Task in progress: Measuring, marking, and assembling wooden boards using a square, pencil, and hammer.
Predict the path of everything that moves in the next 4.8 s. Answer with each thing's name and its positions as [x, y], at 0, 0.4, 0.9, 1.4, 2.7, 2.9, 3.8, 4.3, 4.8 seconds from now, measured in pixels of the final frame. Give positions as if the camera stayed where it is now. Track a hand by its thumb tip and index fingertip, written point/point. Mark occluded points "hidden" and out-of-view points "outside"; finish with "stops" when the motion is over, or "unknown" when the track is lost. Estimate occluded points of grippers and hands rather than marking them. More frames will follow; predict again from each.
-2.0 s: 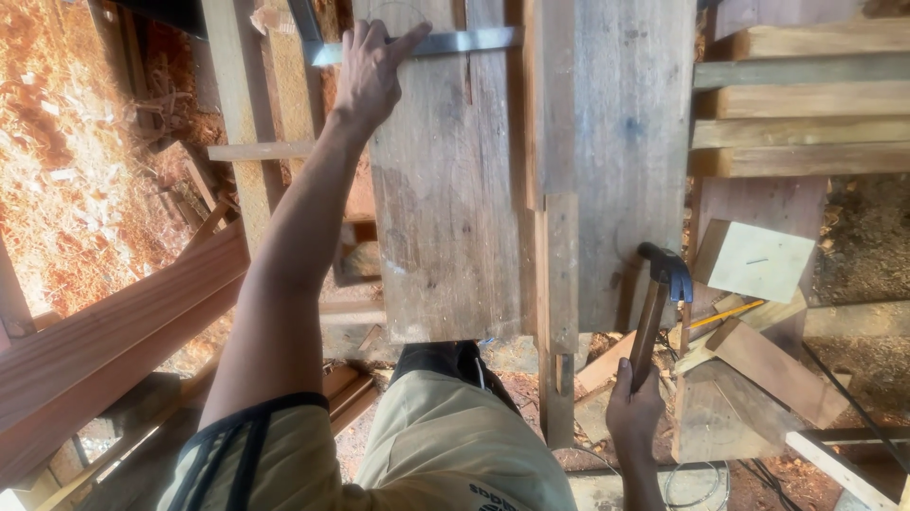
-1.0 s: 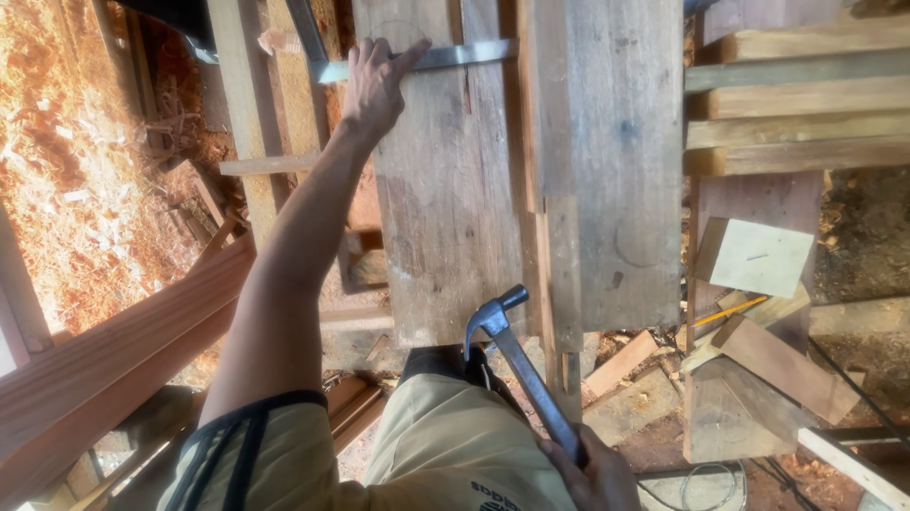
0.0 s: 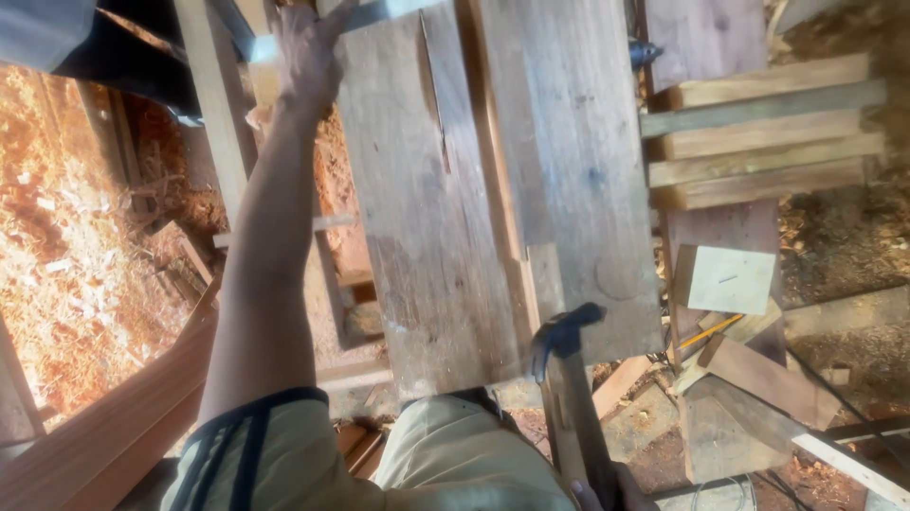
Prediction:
claw hammer: [572, 397] [618, 340] [609, 338] [610, 339] [607, 328] stops
metal try square: [336, 24] [357, 11] [359, 17] [353, 3] [386, 129] [386, 128] [345, 22] [357, 15] [359, 14]
left hand: [327, 30]/[356, 2] [337, 22]/outside [341, 26]/[381, 3] [335, 7]/outside [370, 136]/[407, 106] [369, 137]/[406, 107] [328, 33]/[363, 4] [340, 28]/outside [346, 24]/outside
right hand: [576, 473]/[592, 468] [597, 397]/[603, 411] [592, 390]/[601, 406] [595, 393]/[612, 414] [589, 380]/[607, 400] [589, 377]/[602, 394] [586, 382]/[599, 396] [581, 376]/[596, 395] [580, 376]/[595, 394]

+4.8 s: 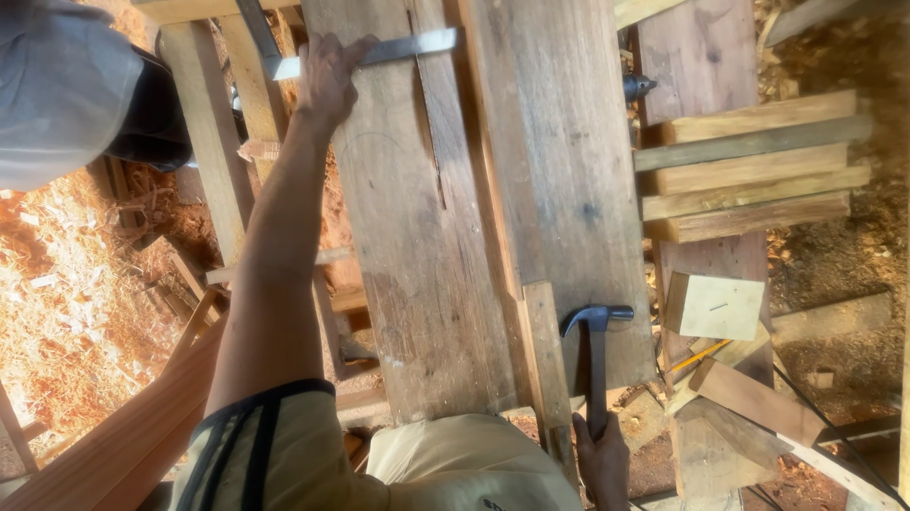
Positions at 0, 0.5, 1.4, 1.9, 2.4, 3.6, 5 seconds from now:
claw hammer: [597, 366] [596, 367] [595, 364] [595, 363] [594, 363] [687, 477] [596, 333]
metal try square: [353, 57] [371, 144] [380, 168] [381, 166] [380, 166] [606, 276] [587, 259]
left hand: [340, 66]/[374, 41] [357, 142]/[383, 127] [362, 172]/[401, 151] [366, 172]/[402, 151] [363, 173]/[401, 152] [625, 310]/[587, 275] [583, 459]/[547, 428]
right hand: [575, 416]/[589, 433] [574, 416]/[588, 435] [576, 415]/[587, 429] [575, 414]/[585, 427] [575, 415]/[586, 429] outside [664, 383]/[656, 390]

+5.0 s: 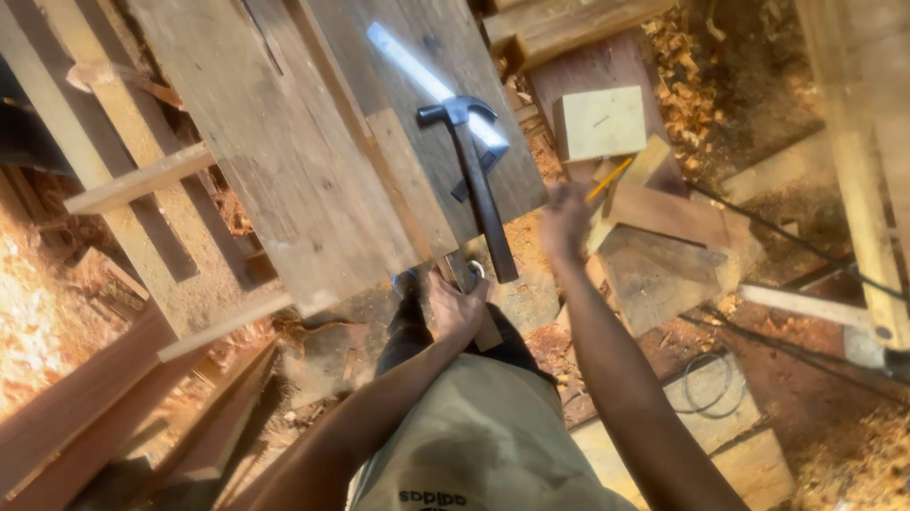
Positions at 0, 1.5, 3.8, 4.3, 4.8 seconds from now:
yellow pencil: [610, 179] [311, 66] hidden hidden hidden
right hand: [548, 188]/[545, 200] [315, 89]/[326, 78] outside unknown

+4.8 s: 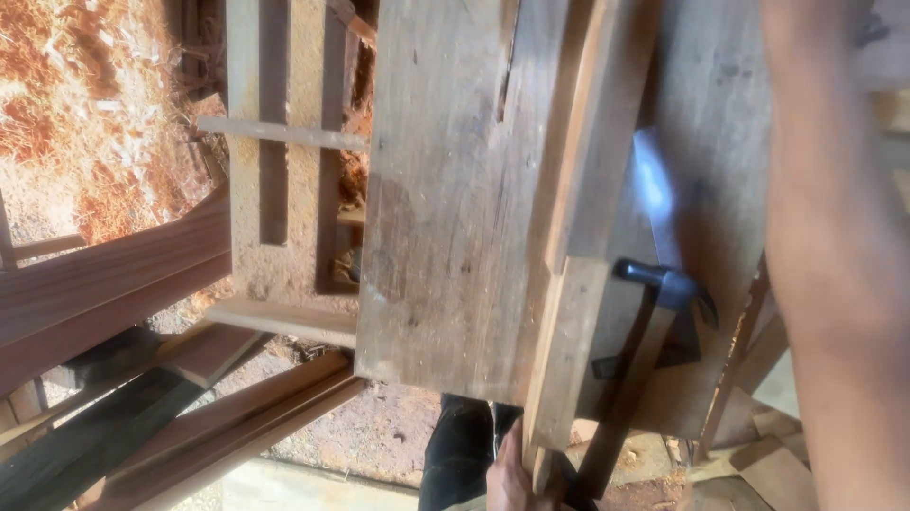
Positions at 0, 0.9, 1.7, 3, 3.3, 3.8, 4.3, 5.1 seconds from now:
claw hammer: [640, 362] [640, 362] [640, 362] [565, 431] [557, 448] [559, 451] [580, 460] [619, 478]
yellow pencil: hidden [817, 471] [796, 430] stops
left hand: [557, 459]/[519, 412] [570, 476]/[544, 432] [574, 483]/[542, 430] [578, 474]/[527, 422] [576, 469]/[532, 423] [571, 471]/[529, 422] [567, 471]/[526, 423] [565, 474]/[527, 436]

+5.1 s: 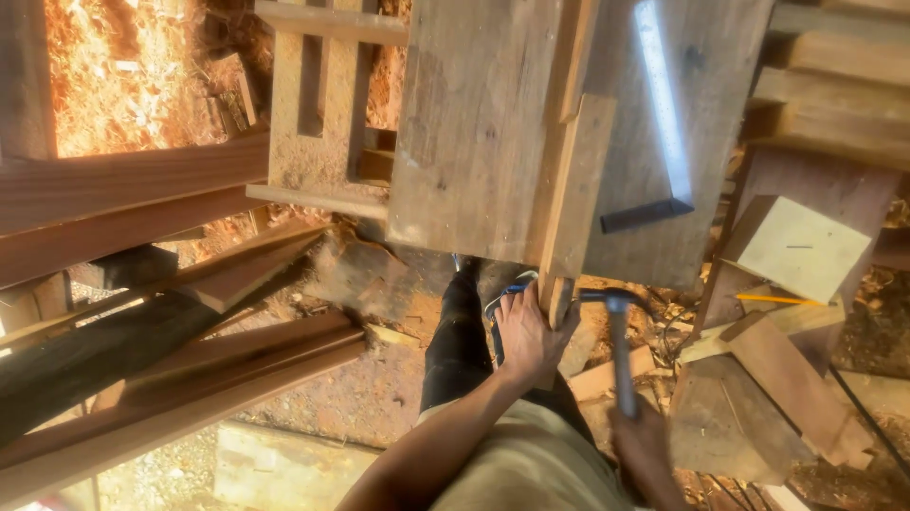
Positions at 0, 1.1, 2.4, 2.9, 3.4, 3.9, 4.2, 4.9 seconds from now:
claw hammer: [620, 349] hidden hidden outside outside [671, 278] [658, 354] [625, 363]
left hand: [576, 307]/[540, 291] [561, 317]/[540, 272] unknown
right hand: [614, 410]/[615, 414] outside outside outside outside [626, 332]/[625, 328] [651, 382]/[643, 393] [625, 379]/[629, 404]

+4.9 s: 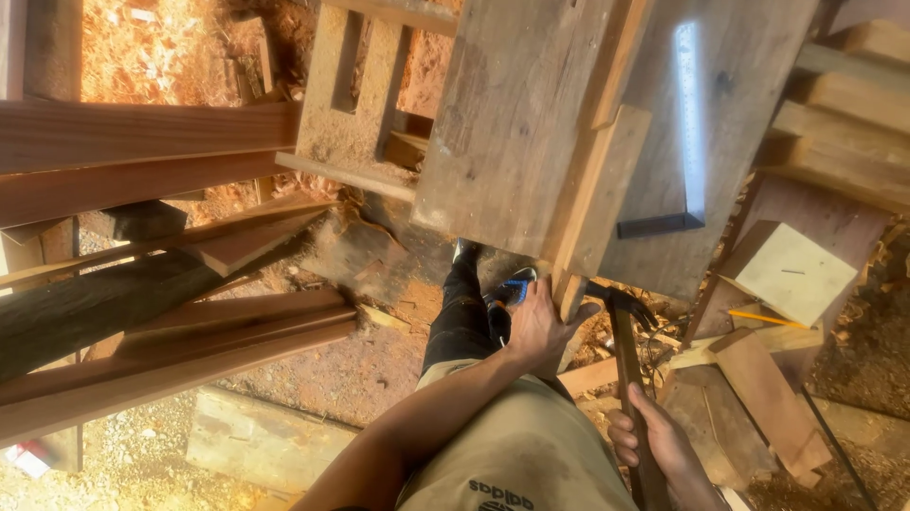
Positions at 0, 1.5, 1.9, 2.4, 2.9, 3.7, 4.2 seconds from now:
claw hammer: [628, 369] [621, 372] [621, 382] [624, 378] [666, 428] [616, 388] [611, 380]
left hand: [595, 307]/[553, 283] [582, 315]/[554, 291] [587, 313]/[557, 295] [582, 313]/[555, 287] [584, 320]/[556, 297] [582, 316]/[559, 308] [578, 321]/[559, 306]
right hand: [627, 383]/[629, 407] [613, 413]/[622, 417] [610, 422]/[619, 421] [616, 420]/[623, 423] [628, 444]/[648, 422] [608, 435]/[613, 434] [608, 422]/[617, 426]

